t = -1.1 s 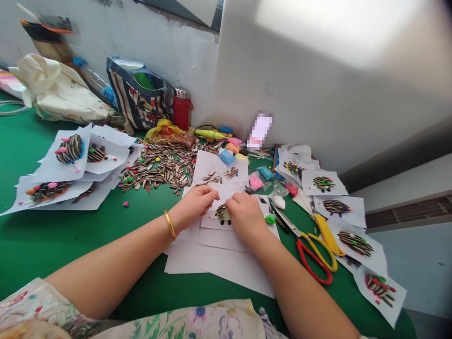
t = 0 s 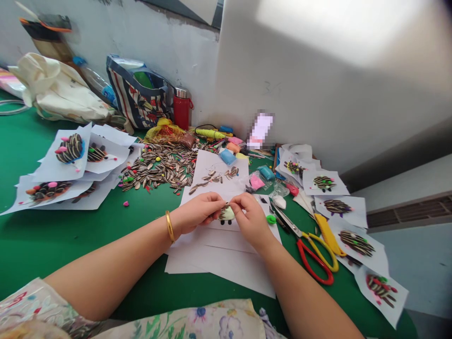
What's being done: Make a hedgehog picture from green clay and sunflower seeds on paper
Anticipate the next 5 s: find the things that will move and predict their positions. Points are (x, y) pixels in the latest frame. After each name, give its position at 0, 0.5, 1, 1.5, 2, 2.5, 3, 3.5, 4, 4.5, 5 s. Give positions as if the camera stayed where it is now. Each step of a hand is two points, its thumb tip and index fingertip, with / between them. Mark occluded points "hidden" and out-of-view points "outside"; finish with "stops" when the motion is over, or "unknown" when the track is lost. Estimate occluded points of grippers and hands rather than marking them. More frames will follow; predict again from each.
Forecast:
handful of sunflower seeds: hidden hidden hidden hidden (212, 220) hidden hidden hidden (209, 206) (213, 222) (213, 218)
left hand: (229, 202)/(222, 209) (223, 197)/(219, 202) (222, 197)/(220, 200) (219, 188)/(221, 198) (225, 191)/(231, 215) (231, 204)/(222, 214) (220, 194)/(221, 201) (222, 195)/(222, 201) (217, 182)/(224, 201) (227, 194)/(233, 219) (230, 203)/(226, 214)
right hand: (234, 203)/(231, 208) (236, 207)/(233, 210) (231, 210)/(229, 212) (230, 210)/(229, 213) (220, 215)/(217, 213) (230, 210)/(227, 210) (234, 215)/(231, 218) (231, 213)/(228, 217) (231, 211)/(229, 213) (221, 217)/(217, 217) (230, 209)/(228, 211)

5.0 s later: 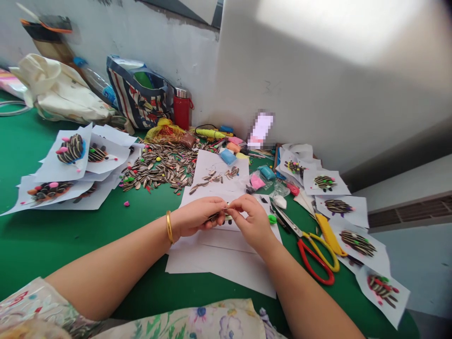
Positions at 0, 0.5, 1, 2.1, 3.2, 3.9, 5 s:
handful of sunflower seeds: (213, 218) hidden hidden (209, 204) (213, 228) (213, 228) hidden
left hand: (230, 203)/(226, 214) (229, 202)/(221, 207) (221, 197)/(220, 201) (220, 189)/(222, 200) (229, 195)/(232, 225) (229, 197)/(229, 229) (219, 194)/(220, 197)
right hand: (230, 209)/(228, 211) (230, 211)/(229, 209) (238, 216)/(235, 220) (232, 216)/(232, 218) (220, 220)/(217, 218) (224, 217)/(222, 220) (239, 202)/(236, 204)

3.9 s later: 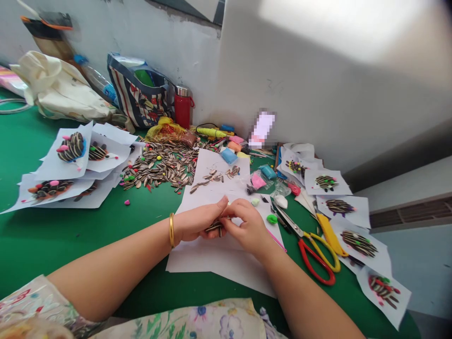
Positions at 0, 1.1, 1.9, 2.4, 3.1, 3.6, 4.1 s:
handful of sunflower seeds: (214, 227) hidden hidden hidden (211, 207) (215, 216) hidden
left hand: (231, 196)/(230, 228) (220, 193)/(221, 196) (215, 203)/(224, 201) (216, 203)/(224, 202) (224, 194)/(229, 197) (229, 197)/(228, 211) (229, 198)/(221, 208)
right hand: (225, 217)/(223, 219) (240, 202)/(237, 203) (235, 202)/(233, 205) (234, 202)/(233, 205) (224, 212)/(220, 206) (227, 209)/(222, 210) (229, 209)/(226, 206)

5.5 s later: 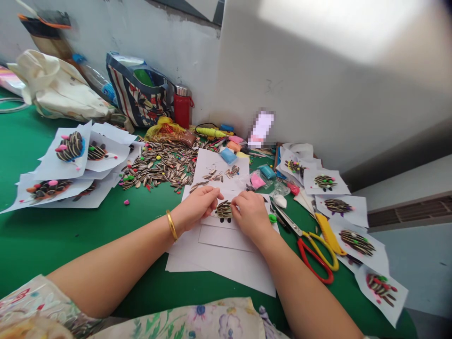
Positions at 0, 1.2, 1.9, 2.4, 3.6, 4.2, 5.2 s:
left hand: (220, 189)/(223, 199) (231, 201)/(224, 209) unknown

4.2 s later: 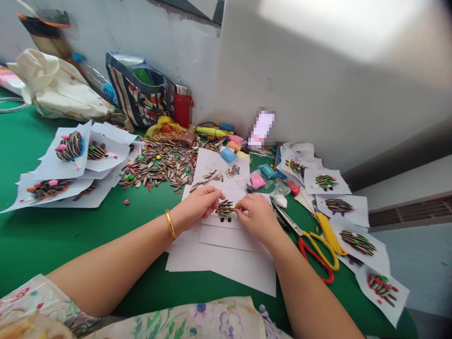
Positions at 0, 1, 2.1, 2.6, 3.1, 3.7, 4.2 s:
handful of sunflower seeds: hidden (207, 208) hidden hidden hidden hidden (211, 224)
striped sunflower seed: hidden hidden (228, 205) (234, 213) (232, 214) (231, 214) hidden
left hand: (222, 192)/(225, 199) (217, 181)/(226, 199) (231, 200)/(221, 208) (224, 192)/(223, 200) (224, 192)/(223, 200) (218, 184)/(223, 198) (226, 189)/(230, 216)
right hand: (239, 209)/(237, 213) (234, 207)/(233, 211) (233, 208)/(230, 211) (242, 211)/(240, 216) (236, 213)/(237, 217) (236, 213)/(238, 217) (216, 222)/(214, 220)

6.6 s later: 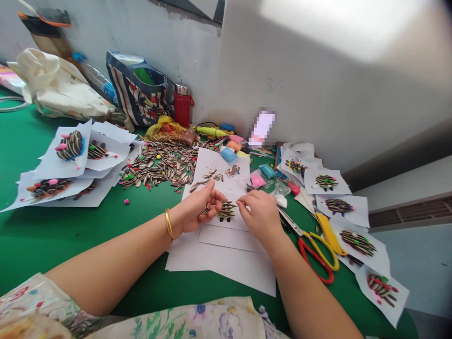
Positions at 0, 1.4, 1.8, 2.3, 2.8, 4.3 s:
left hand: (217, 179)/(224, 200) (233, 202)/(226, 210) (231, 204)/(223, 218) (233, 203)/(227, 212) (230, 197)/(223, 202) (229, 208)/(227, 213)
right hand: (239, 202)/(237, 205) (233, 208)/(231, 209) (232, 213)/(228, 213) (234, 208)/(233, 211) (235, 211)/(233, 212) (236, 206)/(234, 210)

